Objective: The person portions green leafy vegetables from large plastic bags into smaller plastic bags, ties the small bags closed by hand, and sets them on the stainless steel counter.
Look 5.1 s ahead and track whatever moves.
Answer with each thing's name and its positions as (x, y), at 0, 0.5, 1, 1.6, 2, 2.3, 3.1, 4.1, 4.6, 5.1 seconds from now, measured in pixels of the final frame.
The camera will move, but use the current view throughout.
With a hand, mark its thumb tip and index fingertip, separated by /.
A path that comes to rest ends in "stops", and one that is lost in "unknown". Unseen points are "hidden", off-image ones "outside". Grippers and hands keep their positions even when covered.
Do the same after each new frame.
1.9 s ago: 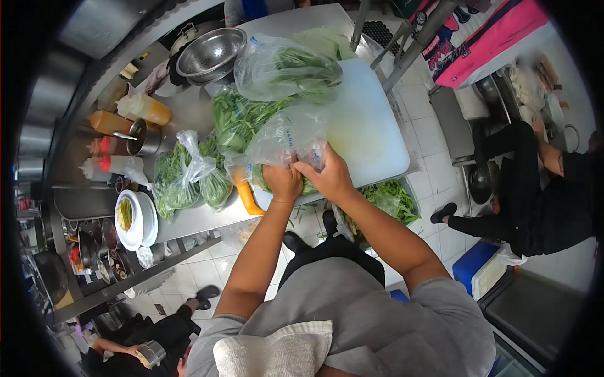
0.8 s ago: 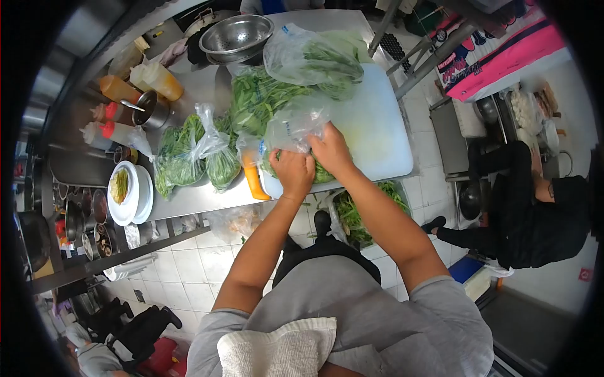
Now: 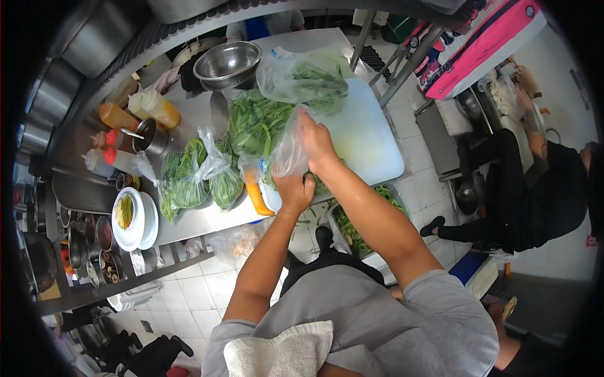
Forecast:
small clear bag of leafy greens: (294, 168) (295, 164) (318, 168) (341, 157) (336, 165) (336, 186) (302, 236) (325, 216) (337, 189) (381, 195)
left hand: (311, 171)/(303, 162) (314, 177)/(304, 164) (316, 173)/(306, 154) (304, 143)/(318, 154) (297, 155)/(298, 143) (327, 173)/(314, 126) (314, 173)/(312, 162) (336, 194)/(335, 187) (339, 158)/(336, 153) (406, 163)/(407, 164)
right hand: (295, 112)/(290, 135) (278, 108)/(276, 129) (244, 180)/(265, 190) (326, 174)/(342, 140) (346, 161)/(338, 140) (340, 172)/(325, 157) (313, 220)/(299, 207) (366, 188)/(370, 195) (384, 170)/(387, 186) (358, 207)/(339, 200)

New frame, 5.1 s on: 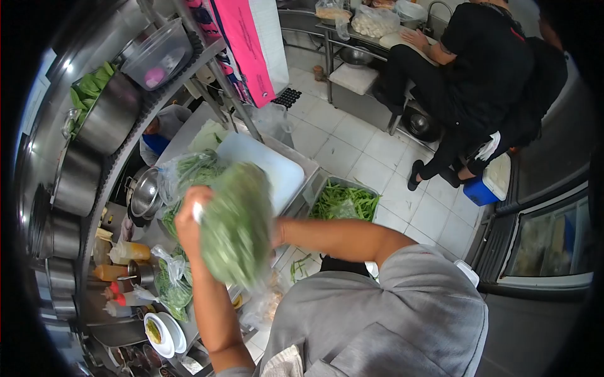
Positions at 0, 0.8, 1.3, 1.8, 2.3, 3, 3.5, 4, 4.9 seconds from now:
small clear bag of leafy greens: (236, 224) (261, 234) (253, 202) (244, 198) (243, 206) (240, 224) (242, 220) (144, 267) (168, 274)
left hand: (212, 199)/(217, 198) (231, 228)/(229, 222) (224, 214)/(225, 207) (226, 215)/(226, 207) (228, 217)/(226, 207) (239, 217)/(234, 210) (238, 223)/(237, 217) (138, 279)/(134, 277) (205, 264)/(197, 254)
right hand: (239, 240)/(227, 244) (229, 216)/(238, 222) (232, 225)/(231, 217) (234, 210)/(235, 210) (238, 215)/(236, 210) (239, 195)/(240, 198) (224, 214)/(226, 216) (240, 208)/(237, 210) (221, 212)/(225, 213)

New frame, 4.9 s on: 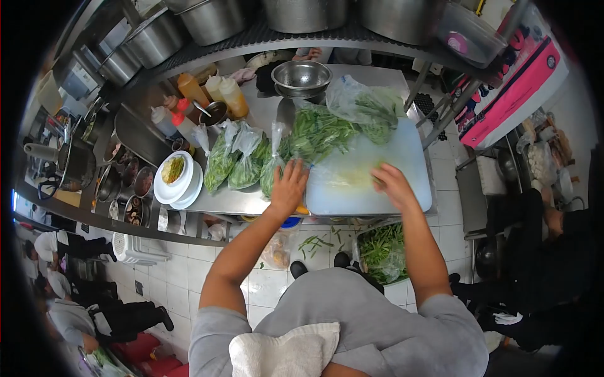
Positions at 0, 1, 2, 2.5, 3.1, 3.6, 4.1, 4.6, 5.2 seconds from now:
small clear bag of leafy greens: (319, 133) (332, 155) (344, 175) (346, 172) (346, 167) (360, 192) (370, 183) (344, 178) (356, 182)
left hand: (301, 182)/(305, 168) (333, 126)/(331, 122) (332, 139)/(334, 135) (310, 170)/(312, 174) (327, 157)/(319, 152) (344, 158)/(345, 156) (349, 163)/(355, 161) (353, 188)/(359, 190) (332, 156)/(342, 157)
right hand: (373, 170)/(373, 174) (351, 135)/(349, 118) (361, 145)/(355, 146) (357, 162)/(350, 154) (355, 172)/(354, 160) (348, 202)/(350, 194) (348, 191)/(340, 182) (333, 191)/(328, 182) (336, 183)/(328, 175)

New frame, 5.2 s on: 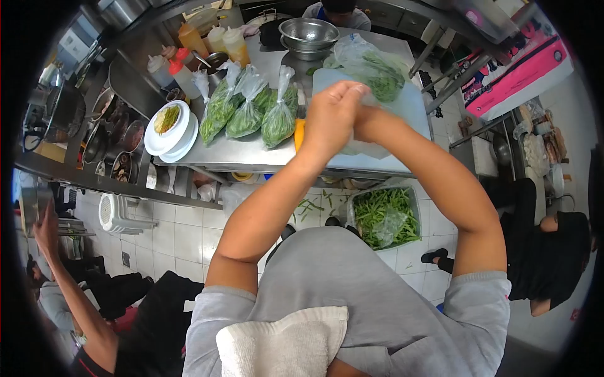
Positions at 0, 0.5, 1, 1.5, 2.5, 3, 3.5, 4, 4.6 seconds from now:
small clear bag of leafy greens: (363, 134) (353, 134) (373, 122) (360, 127) (392, 131) (376, 136) (360, 150) (354, 138) (360, 129)
left hand: (359, 85)/(367, 91) (357, 100)/(363, 106) (347, 132)/(323, 83) (340, 124)/(337, 116) (397, 120)/(396, 114) (399, 175)/(396, 169) (380, 146)/(379, 142) (381, 147)/(380, 142) (389, 141)/(385, 130)
right hand: (347, 129)/(338, 121) (342, 145)/(336, 136) (400, 147)/(398, 138) (393, 122)/(402, 102) (403, 116)/(411, 114) (406, 122)/(408, 124) (399, 122)/(398, 120) (410, 129)/(407, 126) (419, 125)/(414, 114)

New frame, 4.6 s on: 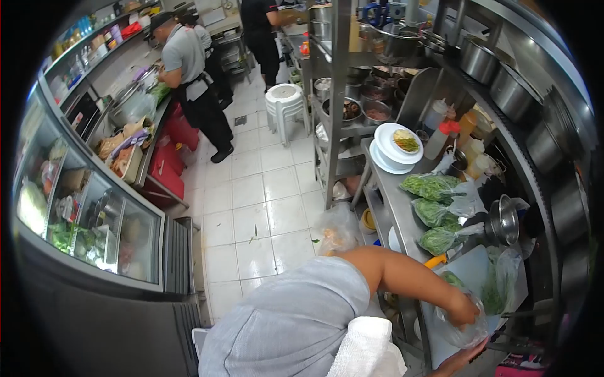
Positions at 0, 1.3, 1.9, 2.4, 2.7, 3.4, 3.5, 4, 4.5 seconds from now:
small clear bag of leafy greens: (461, 303) (455, 306) (448, 300) (452, 299) (449, 303) (446, 307) (449, 305) (454, 312) (452, 307)
left hand: (461, 327)/(466, 320) (457, 302)/(461, 294) (456, 307)/(459, 304) (455, 297)/(459, 291) (459, 297)/(466, 289) (449, 309)/(455, 296) (450, 311)/(457, 296) (457, 307)/(456, 297) (458, 302)/(450, 298)
right hand: (478, 340)/(484, 332) (462, 309)/(469, 305) (451, 306)/(455, 304) (446, 312)/(458, 307) (454, 305)/(457, 305) (469, 291)/(469, 290) (476, 294)/(473, 290) (473, 272)/(461, 281) (464, 317)/(470, 317)

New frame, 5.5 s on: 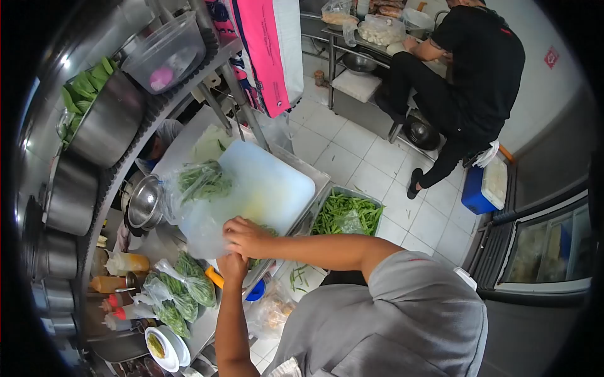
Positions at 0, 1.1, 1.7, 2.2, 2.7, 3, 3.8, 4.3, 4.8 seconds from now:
small clear bag of leafy greens: (253, 243) (234, 240) (242, 278) (245, 304) (232, 303) (222, 287) (266, 272) (246, 247) (241, 239)
left hand: (246, 245)/(237, 235) (207, 244)/(223, 238) (198, 252)/(218, 249) (228, 270)/(225, 266) (216, 286)/(209, 284) (201, 265)/(196, 261) (246, 270)/(241, 271) (231, 251)/(225, 243) (231, 239)/(230, 232)
right hand: (227, 245)/(230, 238) (230, 250)/(225, 227) (229, 255)/(230, 255) (231, 263)/(220, 264) (222, 250)/(241, 243) (218, 249)/(239, 250) (232, 255)/(232, 254) (244, 250)/(238, 241) (240, 235)/(237, 232)

